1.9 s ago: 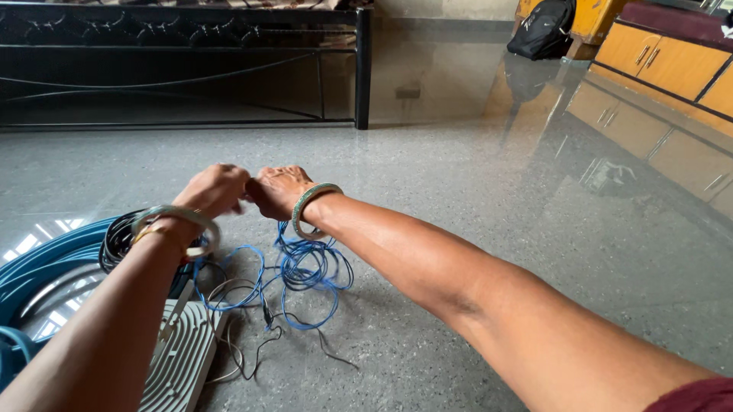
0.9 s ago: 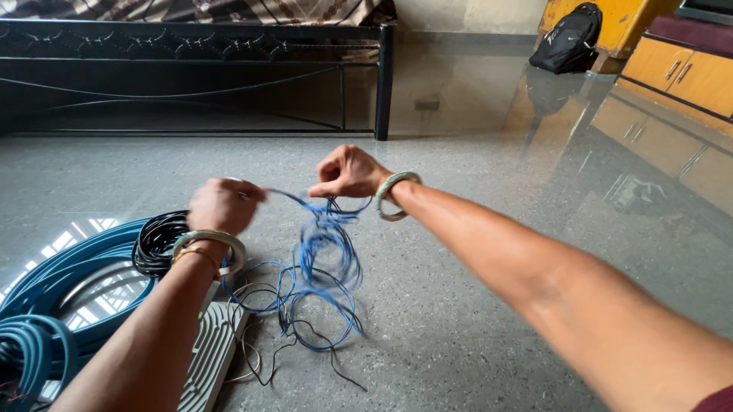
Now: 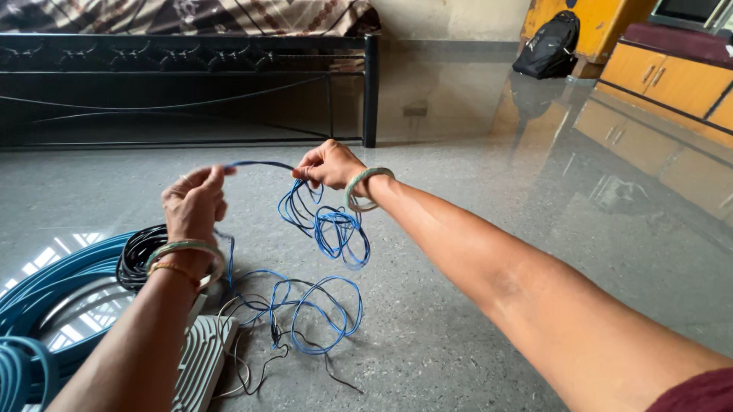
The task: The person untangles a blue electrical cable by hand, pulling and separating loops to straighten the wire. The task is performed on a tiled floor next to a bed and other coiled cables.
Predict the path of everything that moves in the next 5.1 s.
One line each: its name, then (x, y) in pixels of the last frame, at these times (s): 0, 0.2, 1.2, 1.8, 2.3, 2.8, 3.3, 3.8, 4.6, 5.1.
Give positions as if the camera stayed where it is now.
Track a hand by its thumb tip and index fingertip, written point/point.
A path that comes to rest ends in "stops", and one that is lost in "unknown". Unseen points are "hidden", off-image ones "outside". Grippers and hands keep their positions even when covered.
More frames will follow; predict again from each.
tangled blue and black electrical cable: (329, 235) (316, 234) (306, 216) (309, 292) (317, 297) (317, 295) (332, 291) (331, 296) (323, 299) (358, 205)
left hand: (222, 171)/(232, 170) (248, 192)/(261, 201) (229, 145)/(237, 144) (199, 138)/(195, 138) (241, 170)/(246, 172) (221, 178)/(199, 227) (222, 188)/(231, 216) (229, 153)/(241, 176) (249, 151)/(251, 179) (225, 157)/(226, 180)
right hand: (296, 171)/(297, 175) (291, 166)/(295, 168) (371, 164)/(368, 166) (259, 187)/(262, 195) (278, 206)/(292, 212) (257, 185)/(275, 199) (272, 170)/(292, 183) (265, 200)/(272, 213) (261, 162)/(277, 178) (283, 142)/(283, 153)

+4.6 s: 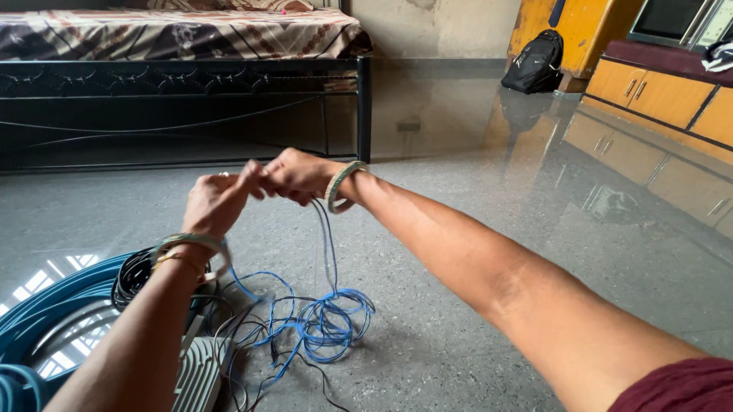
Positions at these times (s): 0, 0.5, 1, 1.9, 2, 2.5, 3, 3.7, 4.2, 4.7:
tangled blue and black electrical cable: (323, 315) (357, 221) (356, 227) (306, 264) (301, 264) (299, 223) (299, 305) (303, 268) (297, 270) (297, 308)
left hand: (249, 170)/(252, 196) (226, 176)/(227, 198) (244, 185)/(241, 217) (267, 186)/(264, 190) (252, 184)/(253, 185) (255, 209)/(260, 213) (272, 212)/(270, 230) (276, 190)/(282, 197) (222, 190)/(230, 194) (272, 208)/(270, 209)
right hand: (261, 180)/(277, 195) (282, 160)/(282, 171) (278, 186)/(297, 196) (291, 231)/(291, 222) (296, 217)/(289, 211) (333, 162)/(336, 173) (310, 171)/(313, 171) (293, 166)/(288, 166) (273, 211)/(278, 222) (283, 216)/(287, 191)

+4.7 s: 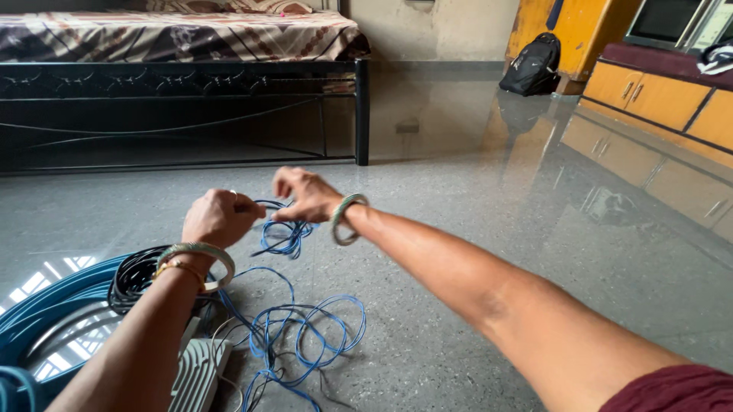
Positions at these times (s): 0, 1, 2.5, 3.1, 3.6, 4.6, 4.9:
tangled blue and black electrical cable: (289, 311) (286, 277) (310, 298) (292, 291) (325, 307) (307, 303) (305, 323)
left hand: (262, 211)/(260, 211) (257, 198)/(259, 195) (253, 186)/(263, 190) (250, 208)/(244, 214) (157, 137)/(161, 147) (227, 204)/(226, 210) (182, 238)/(187, 245)
right hand: (274, 218)/(277, 193) (266, 227)/(247, 188) (312, 208)/(291, 204) (335, 166)/(337, 149) (366, 174)/(368, 187) (250, 191)/(276, 207) (281, 197)/(298, 208)

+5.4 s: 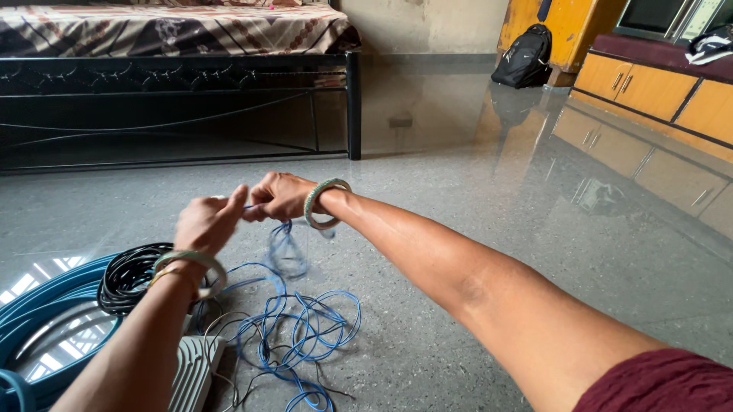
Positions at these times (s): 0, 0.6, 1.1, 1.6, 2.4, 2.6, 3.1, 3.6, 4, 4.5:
tangled blue and black electrical cable: (298, 318) (295, 318) (289, 317) (281, 311) (285, 321) (288, 319) (293, 318) (296, 297) (293, 317) (294, 313)
left hand: (241, 194)/(243, 220) (167, 214)/(169, 225) (192, 240)/(192, 244) (257, 220)/(177, 202) (162, 197)/(169, 199) (155, 204)/(155, 205) (221, 241)/(216, 244) (179, 194)/(184, 200) (165, 232)/(171, 237) (250, 204)/(253, 208)
right hand: (246, 219)/(269, 217) (274, 188)/(253, 182) (325, 161)/(328, 165) (267, 132)/(259, 143) (280, 157)/(275, 173) (317, 179)/(325, 185) (345, 192)/(335, 172) (249, 203)/(258, 214) (295, 218)/(308, 221) (266, 201)/(267, 209)

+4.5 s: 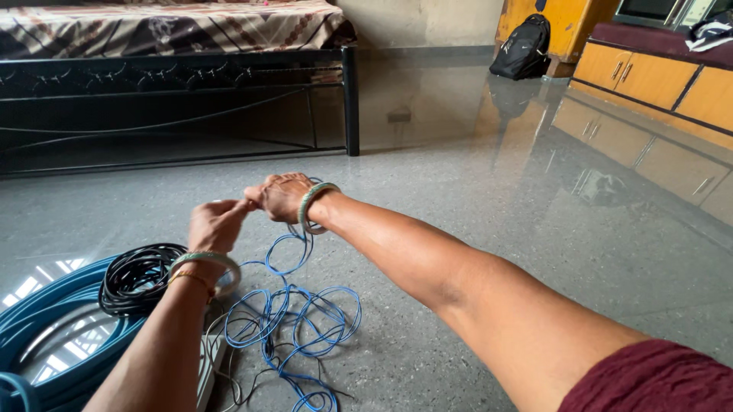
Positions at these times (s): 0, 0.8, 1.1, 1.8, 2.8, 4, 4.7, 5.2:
left hand: (242, 202)/(245, 205) (245, 211)/(245, 207) (225, 198)/(228, 208) (223, 177)/(222, 181) (241, 200)/(239, 202) (221, 204)/(224, 212) (193, 201)/(199, 203) (210, 194)/(214, 195)
right hand: (258, 199)/(259, 206) (266, 211)/(297, 200) (247, 171)/(267, 185) (282, 120)/(292, 122) (252, 199)/(254, 193) (241, 186)/(252, 208) (235, 153)/(229, 162) (203, 122)/(189, 106)

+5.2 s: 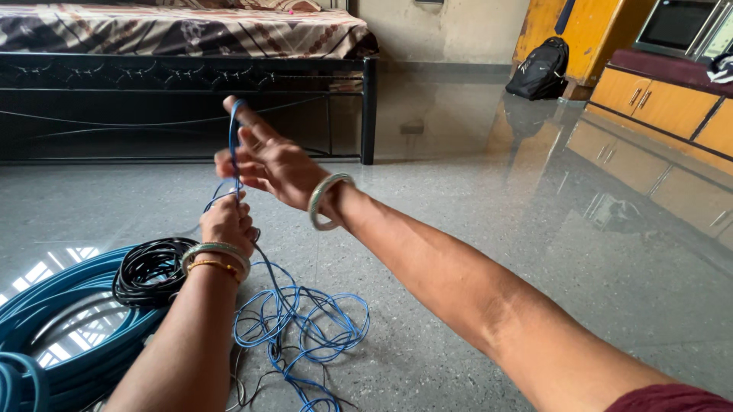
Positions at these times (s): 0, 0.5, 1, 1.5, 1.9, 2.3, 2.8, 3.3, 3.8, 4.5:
left hand: (237, 195)/(241, 196) (247, 208)/(245, 215) (229, 186)/(242, 197) (230, 207)/(230, 206) (273, 218)/(258, 229) (218, 216)/(234, 219) (188, 236)/(201, 240) (203, 253)/(205, 264) (198, 290)/(188, 283) (243, 265)/(239, 288)
right hand: (243, 127)/(230, 111) (260, 168)/(288, 186) (268, 117)/(247, 114) (286, 134)/(298, 159) (285, 149)/(303, 148) (324, 110)/(331, 119) (285, 151)/(304, 161) (281, 63)/(257, 76) (291, 139)/(317, 168) (358, 73)/(343, 91)

